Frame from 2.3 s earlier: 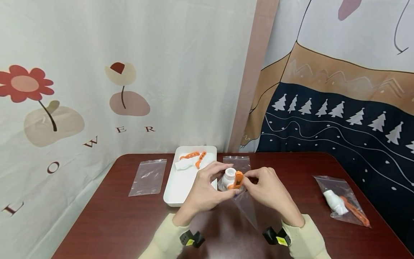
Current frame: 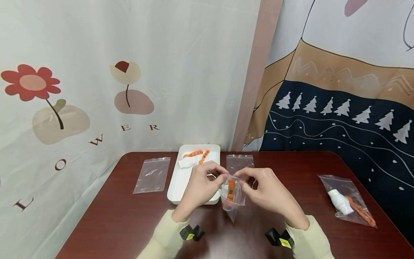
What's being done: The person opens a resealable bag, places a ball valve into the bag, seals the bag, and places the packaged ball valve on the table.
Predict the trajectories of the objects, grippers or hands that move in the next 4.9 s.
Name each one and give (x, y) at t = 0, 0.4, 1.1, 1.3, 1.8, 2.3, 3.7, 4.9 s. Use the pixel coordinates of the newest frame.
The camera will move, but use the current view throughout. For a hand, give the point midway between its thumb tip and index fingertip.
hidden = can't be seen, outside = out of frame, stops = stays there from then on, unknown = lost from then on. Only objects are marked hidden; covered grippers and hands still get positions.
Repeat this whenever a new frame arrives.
clear resealable plastic bag: (232, 197) (226, 193) (227, 191) (229, 195) (232, 190) (231, 187) (232, 185) (232, 195)
left hand: (222, 176) (213, 170) (204, 178) (204, 182) (209, 184) (210, 174) (216, 168) (226, 179)
right hand: (233, 183) (226, 198) (234, 187) (235, 184) (241, 177) (242, 177) (245, 167) (231, 182)

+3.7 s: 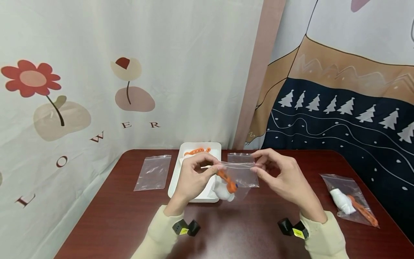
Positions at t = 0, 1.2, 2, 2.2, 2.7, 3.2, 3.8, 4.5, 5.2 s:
white ball valve with orange handle: (224, 189) (226, 199) (232, 200) (230, 200) (227, 197) (225, 194) (221, 192) (221, 191) (225, 199)
clear resealable plastic bag: (234, 183) (233, 194) (238, 193) (236, 193) (233, 190) (233, 187) (231, 185) (231, 183) (233, 192)
left hand: (217, 167) (227, 178) (230, 177) (229, 175) (225, 172) (220, 168) (217, 166) (214, 164) (229, 173)
right hand: (247, 166) (233, 181) (234, 179) (234, 178) (237, 177) (241, 175) (243, 175) (248, 173) (233, 180)

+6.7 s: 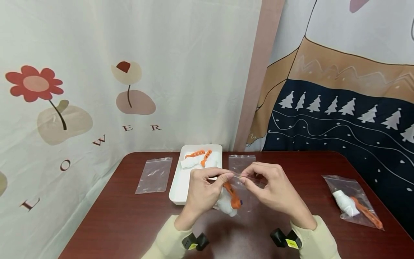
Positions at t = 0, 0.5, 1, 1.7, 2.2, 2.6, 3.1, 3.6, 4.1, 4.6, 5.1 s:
white ball valve with orange handle: (226, 204) (225, 200) (222, 198) (218, 194) (218, 194) (216, 192) (221, 192) (228, 194) (241, 193) (264, 186) (287, 191)
clear resealable plastic bag: (234, 196) (233, 192) (231, 190) (229, 186) (229, 186) (228, 184) (232, 184) (236, 184) (246, 182) (269, 175) (291, 181)
left hand: (228, 174) (225, 171) (220, 169) (214, 165) (214, 166) (214, 163) (215, 164) (217, 163) (217, 167) (207, 186) (199, 202)
right hand: (236, 181) (239, 180) (242, 179) (247, 177) (247, 178) (243, 176) (224, 183) (230, 180) (241, 176) (265, 166) (286, 170)

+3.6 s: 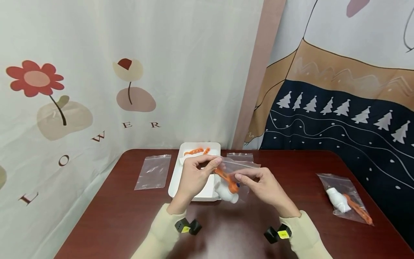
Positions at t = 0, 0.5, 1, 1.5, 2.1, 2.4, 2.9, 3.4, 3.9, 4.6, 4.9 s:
white ball valve with orange handle: (227, 190) (240, 189) (261, 183) (283, 188) (303, 199) (306, 204) (306, 201) stops
clear resealable plastic bag: (236, 181) (245, 178) (266, 172) (288, 178) (305, 188) (307, 193) stops
left hand: (217, 160) (217, 164) (206, 183) (198, 198) stops
right hand: (229, 177) (240, 173) (262, 164) (282, 168) (299, 180) (299, 185) (302, 183) (307, 173) (302, 170) (252, 169) (238, 170)

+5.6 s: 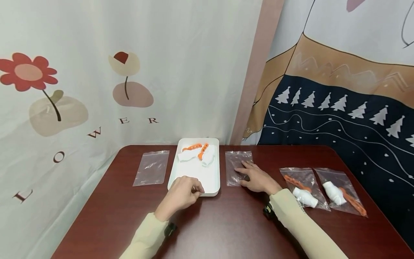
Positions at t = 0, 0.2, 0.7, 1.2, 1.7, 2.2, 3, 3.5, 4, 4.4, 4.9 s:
clear resealable plastic bag: (240, 168) (242, 171) (244, 178) (246, 181) (246, 181) (246, 180) (249, 180) (248, 177) (246, 174) (243, 176) (239, 182)
left hand: (195, 194) (195, 194) (195, 194) (195, 194) (195, 194) (195, 194) (195, 194) (195, 194) (200, 190) (214, 169) (222, 172)
right hand: (232, 176) (234, 180) (237, 188) (242, 180) (247, 166) (245, 175) (250, 167) (252, 164) (249, 164) (246, 168) (237, 174)

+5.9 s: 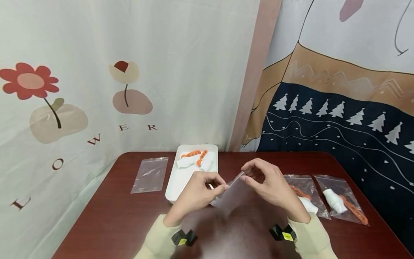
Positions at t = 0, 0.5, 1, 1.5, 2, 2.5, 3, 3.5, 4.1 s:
clear resealable plastic bag: (231, 195) (230, 192) (230, 188) (231, 190) (230, 190) (231, 191) (229, 187) (231, 185) (235, 187)
left hand: (223, 189) (227, 189) (229, 190) (228, 191) (220, 189) (228, 191) (212, 188) (203, 191) (213, 188)
right hand: (237, 176) (228, 189) (228, 188) (230, 189) (230, 189) (225, 190) (240, 189) (244, 189) (240, 178)

